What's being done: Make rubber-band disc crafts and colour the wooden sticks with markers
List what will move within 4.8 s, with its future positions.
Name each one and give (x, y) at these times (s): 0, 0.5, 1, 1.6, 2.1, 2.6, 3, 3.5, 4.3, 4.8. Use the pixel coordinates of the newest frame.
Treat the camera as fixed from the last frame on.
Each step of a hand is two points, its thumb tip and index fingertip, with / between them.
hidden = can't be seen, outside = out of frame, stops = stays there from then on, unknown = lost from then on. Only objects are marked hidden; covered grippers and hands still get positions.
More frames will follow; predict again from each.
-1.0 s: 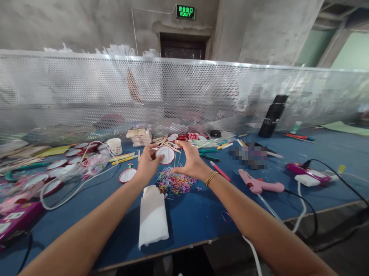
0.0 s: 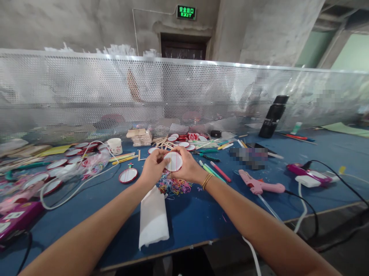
white disc with red rim: (173, 162) (173, 159) (170, 156) (170, 157) (171, 157) (167, 156) stops
left hand: (171, 159)/(169, 154) (170, 158)/(167, 153) (168, 155)/(164, 151) (166, 156)/(165, 151) (168, 154)/(166, 153) (163, 154)/(160, 154) stops
right hand: (168, 177)/(171, 151) (165, 174)/(172, 150) (166, 168)/(169, 150) (178, 149)/(178, 158) (178, 150)/(179, 158) (177, 164)/(177, 165) (175, 170)/(175, 171) (177, 161)/(178, 166) (187, 169)/(185, 171) (180, 164)/(181, 166)

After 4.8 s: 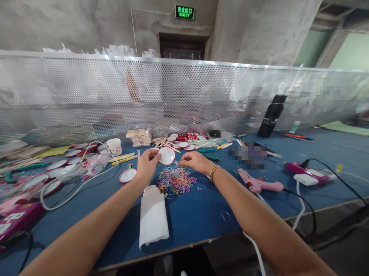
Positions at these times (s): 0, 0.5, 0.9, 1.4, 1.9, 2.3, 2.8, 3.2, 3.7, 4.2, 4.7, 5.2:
white disc with red rim: (166, 156) (166, 161) (166, 162) (158, 155) (166, 158) (155, 153) (151, 150) (166, 160) (158, 158) (151, 155) (160, 160) (158, 156)
small pink rubber band: hidden hidden (171, 161) (172, 162) (173, 162) (174, 160) (176, 157) (174, 157) (171, 155) (172, 156) (174, 157) (180, 163)
left hand: (162, 155)/(160, 154) (163, 161)/(168, 160) (168, 161)/(169, 164) (156, 152)/(156, 157) (164, 157)/(165, 161) (154, 152)/(156, 155) (148, 146)/(149, 150) (172, 163)/(173, 160) (160, 155)/(162, 157) (155, 152)/(155, 155) (162, 159)/(165, 159) (156, 157)/(159, 154)
right hand: (179, 164)/(181, 166) (177, 161)/(178, 163) (173, 162)/(175, 161) (176, 172)/(175, 171) (173, 162)/(176, 165) (176, 164)/(178, 165) (177, 158)/(180, 160) (175, 157)/(178, 160) (178, 156)/(181, 159) (186, 149)/(187, 151) (176, 155)/(179, 158) (178, 162)/(178, 160)

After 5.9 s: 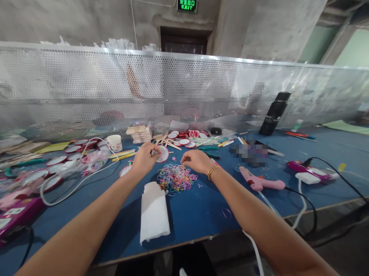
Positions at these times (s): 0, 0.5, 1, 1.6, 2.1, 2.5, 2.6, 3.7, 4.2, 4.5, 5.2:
white disc with red rim: (160, 153) (161, 154) (161, 153) (162, 151) (168, 152) (167, 153) (165, 153) (172, 156) (175, 158) stops
left hand: (158, 154)/(160, 154) (158, 154)/(161, 154) (159, 154)/(160, 153) (158, 151)/(160, 149) (169, 157)/(172, 155) (165, 156)/(168, 160) (163, 155)/(166, 159) (169, 155)/(165, 150) (173, 158)/(169, 154) (173, 159)/(169, 154) (173, 156)/(169, 152)
right hand: (184, 164)/(182, 164) (179, 165)/(175, 163) (182, 175)/(184, 175) (180, 164)/(181, 164) (178, 161)/(179, 162) (175, 163)/(178, 164) (176, 163)/(178, 165) (169, 171)/(172, 145) (167, 172)/(171, 149) (167, 173)/(170, 151) (166, 173)/(176, 135)

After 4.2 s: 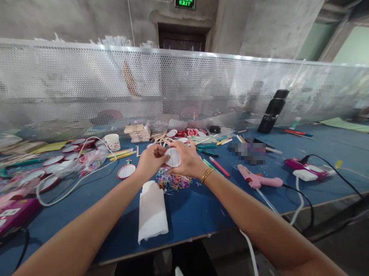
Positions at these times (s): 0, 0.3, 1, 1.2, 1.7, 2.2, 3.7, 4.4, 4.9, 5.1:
white disc with red rim: (172, 157) (172, 158) (174, 156) (174, 156) (170, 150) (169, 148) (173, 153) stops
left hand: (171, 157)/(166, 152) (171, 158)/(167, 153) (171, 155)/(166, 151) (171, 156)/(166, 151) (167, 149)/(161, 146) (166, 147)/(160, 144) (172, 162)/(169, 149) (169, 156)/(167, 146) (170, 160)/(170, 145) (169, 161)/(170, 146)
right hand: (165, 171)/(168, 147) (164, 172)/(167, 150) (164, 172)/(173, 134) (163, 169)/(176, 131) (163, 167)/(171, 138) (170, 153)/(173, 148) (178, 149)/(180, 154) (178, 147)/(179, 152) (178, 146)/(175, 147) (178, 145)/(175, 148)

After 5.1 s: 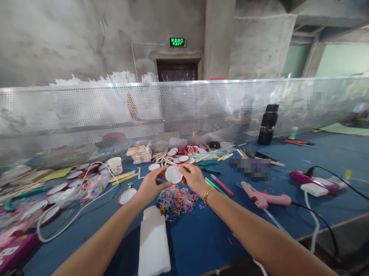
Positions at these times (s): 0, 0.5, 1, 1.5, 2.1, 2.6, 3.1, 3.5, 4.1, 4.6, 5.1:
left hand: (171, 183)/(171, 167) (172, 184)/(170, 168) (170, 184)/(168, 167) (170, 182)/(169, 168) (170, 183)/(170, 168) (170, 184)/(171, 169) (171, 184)/(172, 171) (171, 184)/(172, 171) (170, 183)/(171, 169) (171, 183)/(170, 169) (165, 172)/(165, 171)

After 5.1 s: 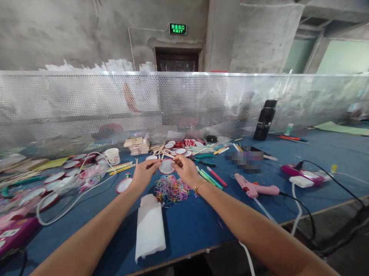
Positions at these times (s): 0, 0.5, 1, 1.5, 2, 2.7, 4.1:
left hand: (162, 163)/(162, 162) (163, 163)/(161, 165) (166, 167)/(163, 158) (169, 175)/(165, 157) stops

